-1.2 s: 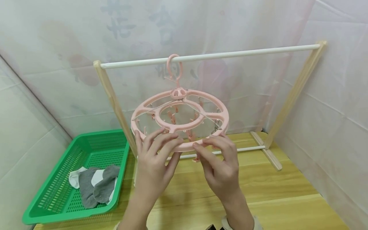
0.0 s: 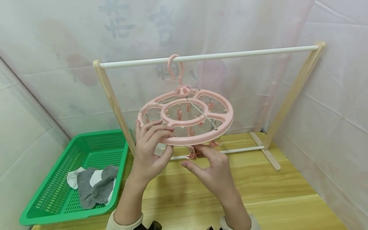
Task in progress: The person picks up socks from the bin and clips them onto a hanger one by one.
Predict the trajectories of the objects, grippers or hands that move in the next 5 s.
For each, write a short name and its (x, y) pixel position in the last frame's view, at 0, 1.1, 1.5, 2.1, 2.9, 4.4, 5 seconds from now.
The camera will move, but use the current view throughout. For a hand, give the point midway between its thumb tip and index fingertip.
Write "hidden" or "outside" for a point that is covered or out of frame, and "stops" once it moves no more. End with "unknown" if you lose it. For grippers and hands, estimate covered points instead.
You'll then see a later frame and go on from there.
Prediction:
gray sock: (105, 185) (105, 185) (105, 185) (105, 185) (104, 178) (98, 175) (98, 174)
left hand: (177, 141) (147, 144) (134, 147) (104, 163) (115, 184) (104, 168) (105, 161)

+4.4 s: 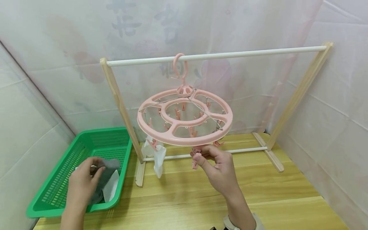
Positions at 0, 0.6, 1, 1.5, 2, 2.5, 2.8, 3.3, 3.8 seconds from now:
gray sock: (106, 172) (108, 170) (129, 172) (163, 178) (174, 180) (178, 179) (182, 177) stops
left hand: (108, 166) (109, 159) (127, 158) (160, 157) (179, 163) (185, 166) stops

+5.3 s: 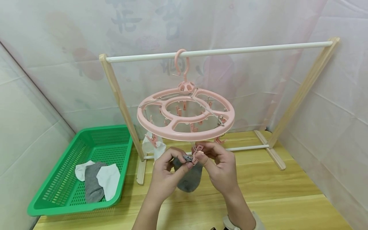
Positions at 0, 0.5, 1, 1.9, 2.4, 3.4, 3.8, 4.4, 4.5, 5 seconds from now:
gray sock: (189, 174) (194, 174) (161, 175) stops
left hand: (192, 165) (191, 163) (200, 144) (175, 143) (167, 142) (179, 145) (175, 144) stops
right hand: (202, 150) (199, 151) (195, 154) (222, 146) (224, 135) (216, 143) (214, 146) (198, 161) (197, 157) (188, 157)

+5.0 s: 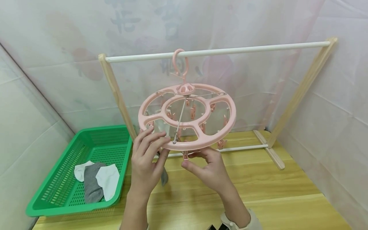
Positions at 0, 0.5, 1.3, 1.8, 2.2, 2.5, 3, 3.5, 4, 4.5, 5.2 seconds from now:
gray sock: (92, 183) (92, 183) (92, 183) (92, 183) (92, 183) (92, 183) (92, 183) (92, 183) (93, 181) (92, 180) (96, 171)
left hand: (175, 144) (175, 144) (176, 143) (173, 145) (136, 150) (112, 153) (95, 164) (98, 178) (102, 184) (94, 175) (95, 173)

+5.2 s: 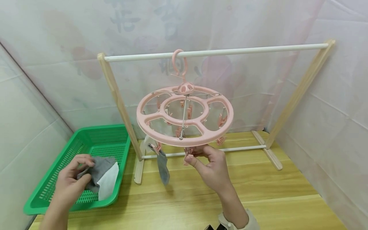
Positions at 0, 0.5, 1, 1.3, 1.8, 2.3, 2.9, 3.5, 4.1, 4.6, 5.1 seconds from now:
gray sock: (98, 171) (111, 175) (117, 167) (130, 171) (157, 174) (167, 166) (177, 169) (179, 170) (181, 172) stops
left hand: (94, 171) (112, 170) (118, 163) (128, 160) (154, 159) (172, 159) (184, 162) (186, 161) (189, 161) (190, 162) (186, 159)

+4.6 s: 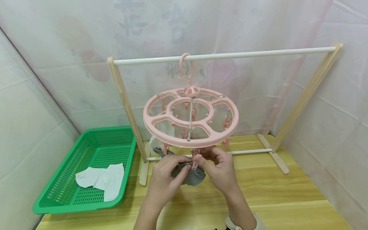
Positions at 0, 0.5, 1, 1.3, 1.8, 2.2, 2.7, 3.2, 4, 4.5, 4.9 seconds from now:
left hand: (197, 165) (194, 162) (196, 152) (191, 151) (187, 151) (185, 151) (186, 155) (193, 156) (186, 148) (176, 145) (173, 144)
right hand: (200, 156) (197, 158) (195, 157) (193, 159) (224, 145) (221, 139) (217, 144) (209, 147) (206, 154) (224, 149) (214, 149)

